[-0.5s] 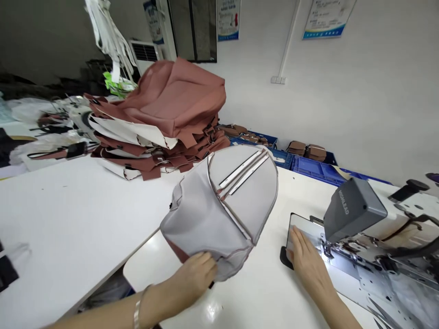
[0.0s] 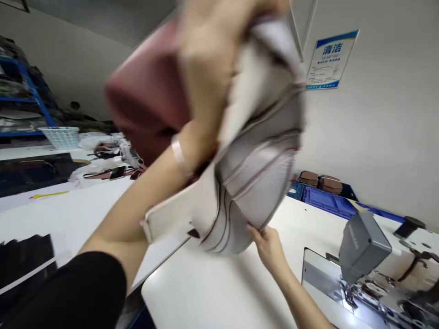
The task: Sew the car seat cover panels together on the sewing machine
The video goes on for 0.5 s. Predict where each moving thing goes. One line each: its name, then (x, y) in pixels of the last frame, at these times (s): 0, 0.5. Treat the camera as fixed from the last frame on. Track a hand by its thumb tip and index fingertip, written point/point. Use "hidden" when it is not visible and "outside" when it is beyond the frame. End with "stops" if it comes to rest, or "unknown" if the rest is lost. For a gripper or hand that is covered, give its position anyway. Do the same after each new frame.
red-brown car seat cover with grey backing: (216, 133) (213, 254)
right hand: (247, 224)/(244, 228) (282, 307)/(276, 309)

